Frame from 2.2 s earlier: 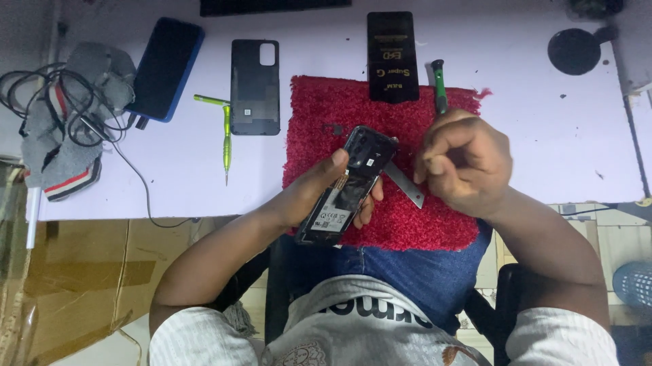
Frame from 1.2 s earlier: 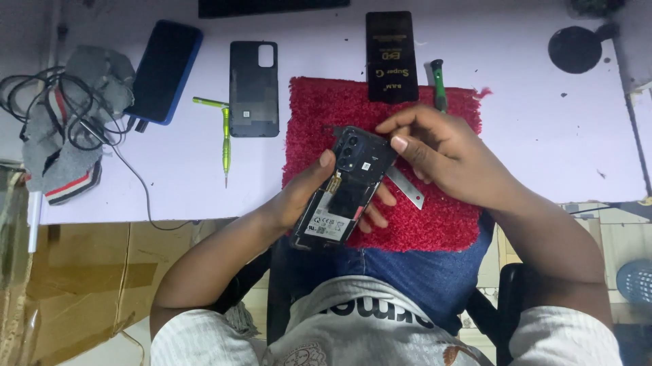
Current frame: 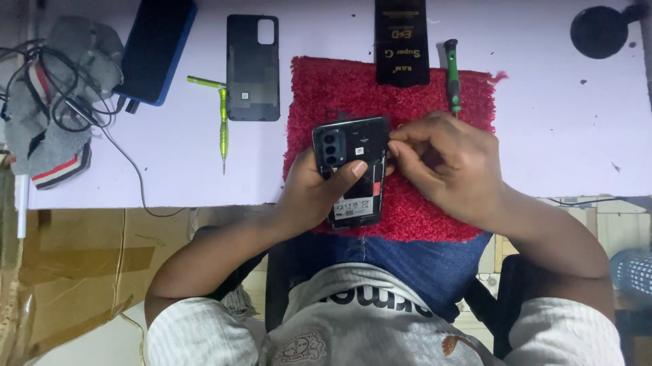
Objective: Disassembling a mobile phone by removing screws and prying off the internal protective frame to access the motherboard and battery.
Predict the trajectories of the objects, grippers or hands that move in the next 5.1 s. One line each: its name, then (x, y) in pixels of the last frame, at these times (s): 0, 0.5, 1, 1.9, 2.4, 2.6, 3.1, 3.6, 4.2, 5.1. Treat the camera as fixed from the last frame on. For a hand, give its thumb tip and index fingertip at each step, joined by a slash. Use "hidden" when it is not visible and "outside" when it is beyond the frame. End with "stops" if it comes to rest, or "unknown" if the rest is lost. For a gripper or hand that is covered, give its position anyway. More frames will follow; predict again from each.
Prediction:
black phone with exposed battery: (352, 173) (351, 174) (370, 189) (360, 179) (359, 177) (360, 178) (359, 177) (355, 172) (357, 173) (341, 167)
left hand: (364, 165)/(378, 154) (361, 168)/(372, 159) (401, 192)/(398, 175) (379, 169)/(380, 164) (378, 167)/(380, 159) (376, 164)/(378, 157) (378, 165)/(379, 158) (377, 159)/(374, 156) (370, 156)/(366, 155) (351, 147)/(361, 132)
right hand: (391, 147)/(396, 140) (385, 150)/(394, 147) (389, 128)/(382, 123) (397, 163)/(370, 138) (392, 151)/(367, 129) (393, 156)/(368, 133) (395, 152)/(372, 131) (388, 136)/(396, 141) (390, 141)/(395, 142) (395, 129)/(413, 96)

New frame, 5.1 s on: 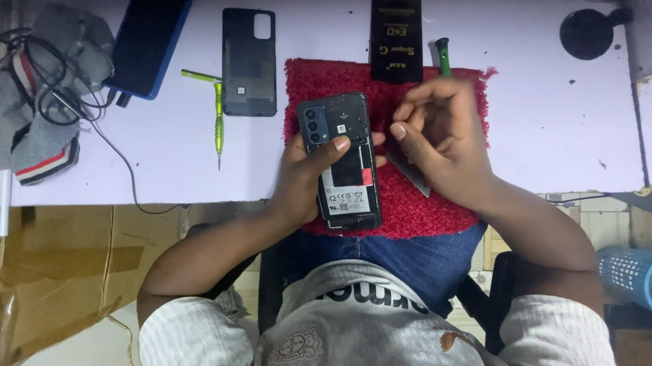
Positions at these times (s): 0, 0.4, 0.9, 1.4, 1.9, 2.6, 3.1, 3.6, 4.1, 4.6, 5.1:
black phone with exposed battery: (341, 161) (324, 136) (324, 136) (323, 136) (336, 139) (326, 132) (355, 149) stops
left hand: (352, 141)/(360, 127) (319, 122)/(328, 96) (329, 128)/(331, 95) (333, 130)/(331, 94) (345, 131)/(352, 101) (323, 123)/(335, 87) (385, 171)/(393, 146) (384, 170)/(398, 140) (389, 171)/(405, 153) (388, 168)/(403, 151) (388, 174)/(400, 146)
right hand: (394, 124)/(412, 92) (381, 146)/(377, 136) (378, 154)/(381, 155) (375, 151)/(380, 152) (413, 141)/(409, 148) (369, 181)/(364, 163) (407, 183)/(432, 138) (399, 176)/(410, 159) (427, 167)/(427, 171) (480, 119)/(537, 79) (400, 165)/(405, 156)

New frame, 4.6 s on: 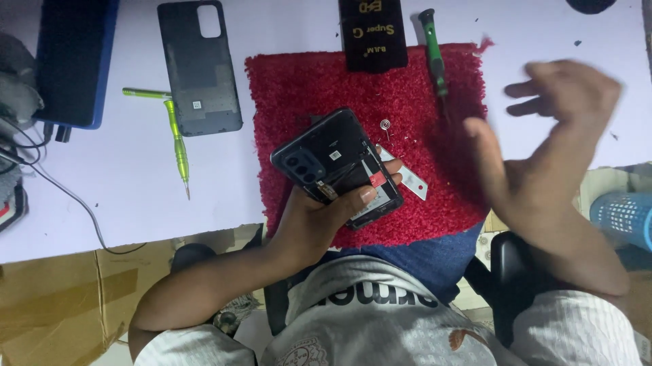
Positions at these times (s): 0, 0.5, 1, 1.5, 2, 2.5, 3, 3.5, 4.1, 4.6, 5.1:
black phone with exposed battery: (338, 170) (337, 171) (337, 175) (342, 176) (344, 174) (346, 176) (339, 178) (335, 186) (337, 190) (342, 191) (350, 193)
green and black screwdriver: (437, 70) (437, 70) (437, 70) (437, 70) (437, 70) (439, 69) (470, 200) (466, 184) (469, 195) (468, 192) (472, 201)
left hand: (372, 191)/(388, 163) (373, 193)/(384, 156) (392, 196)/(386, 170) (386, 198)/(392, 155) (396, 191)/(390, 159) (352, 197)/(365, 148) (361, 198)/(344, 155) (373, 206)/(352, 168) (375, 209)/(351, 168) (376, 212)/(355, 169) (375, 213)/(357, 167)
right hand: (473, 118)/(539, 68) (387, 180)/(391, 169) (385, 173)/(391, 175) (453, 148)/(440, 171) (386, 181)/(388, 171) (444, 89)/(455, 81) (417, 203)/(423, 191) (394, 212)/(412, 195) (394, 221)/(418, 204) (398, 217)/(420, 202) (400, 212)/(422, 201)

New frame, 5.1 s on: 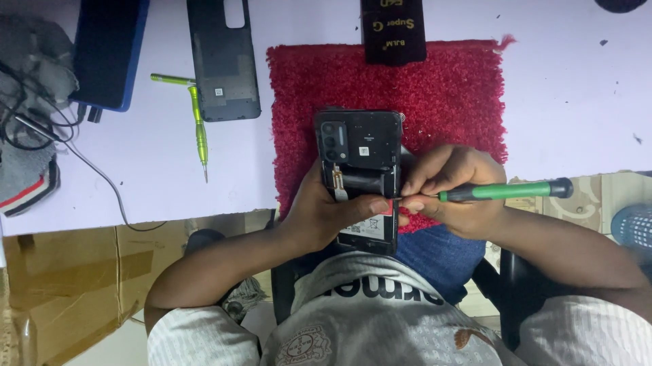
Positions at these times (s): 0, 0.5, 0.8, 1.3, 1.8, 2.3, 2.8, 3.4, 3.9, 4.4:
black phone with exposed battery: (361, 182) (358, 180) (356, 176) (359, 182) (361, 184) (360, 179) (360, 171) (358, 172) (361, 172) (362, 165)
green and black screwdriver: (482, 192) (486, 192) (486, 188) (487, 188) (490, 198) (491, 185) (457, 105) (447, 102) stops
left hand: (384, 202)/(369, 157) (387, 198)/(370, 154) (388, 194)/(369, 150) (383, 200)/(366, 156) (386, 202)/(370, 156) (389, 199)/(370, 152) (386, 194)/(384, 151) (384, 191)/(379, 155) (386, 195)/(363, 152) (384, 186)/(367, 148)
right hand: (410, 202)/(432, 192) (414, 209)/(433, 196) (415, 200)/(433, 193) (412, 213)/(431, 203) (416, 213)/(431, 205) (414, 206)/(431, 199) (473, 124)/(493, 95) (407, 192)/(412, 181) (404, 179)/(408, 181) (412, 181)/(412, 183)

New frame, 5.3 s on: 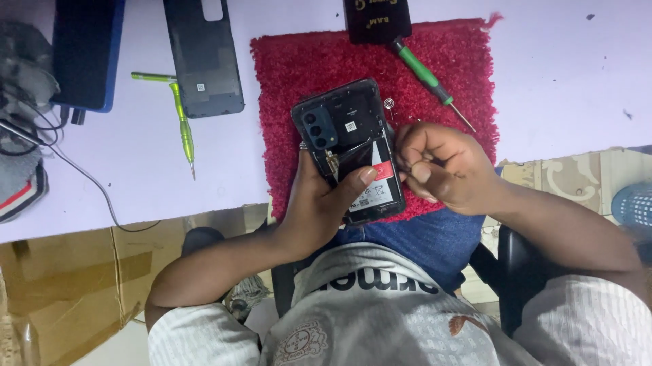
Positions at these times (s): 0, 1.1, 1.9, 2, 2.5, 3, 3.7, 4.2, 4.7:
black phone with exposed battery: (349, 153) (344, 169) (351, 167) (351, 167) (352, 168) (353, 169) (352, 166) stops
left hand: (378, 169)/(350, 139) (356, 182)/(339, 149) (367, 180)/(341, 143) (370, 185)/(342, 144) (366, 186)/(342, 146) (368, 190)/(344, 159) (368, 180)/(343, 148) (368, 180)/(340, 148) (367, 183)/(335, 149)
right hand: (410, 166)/(412, 169) (390, 195)/(396, 183) (397, 186)/(404, 182) (399, 186)/(405, 179) (482, 178)/(484, 180) (392, 195)/(394, 176) (401, 167)/(390, 174) (388, 180)/(389, 164) (392, 170)/(389, 171)

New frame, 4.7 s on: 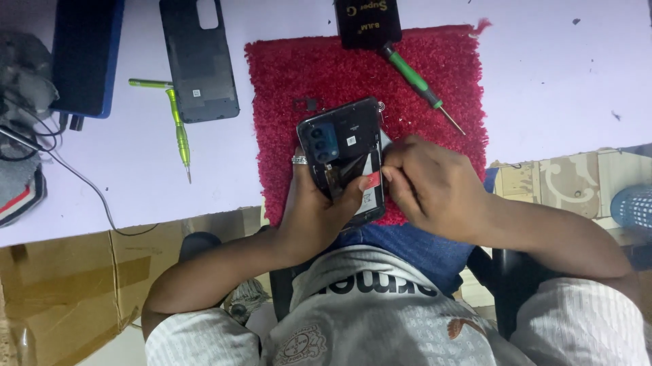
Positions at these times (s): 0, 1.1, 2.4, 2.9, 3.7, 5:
left hand: (361, 184)/(330, 150) (360, 176)/(338, 144) (356, 177)/(333, 148) (369, 179)/(340, 144) (364, 172)/(338, 152) (354, 191)/(342, 140)
right hand: (384, 171)/(382, 171) (387, 180)/(385, 164) (389, 161)/(379, 158) (382, 163)/(379, 160) (389, 180)/(378, 169) (417, 142)/(407, 141)

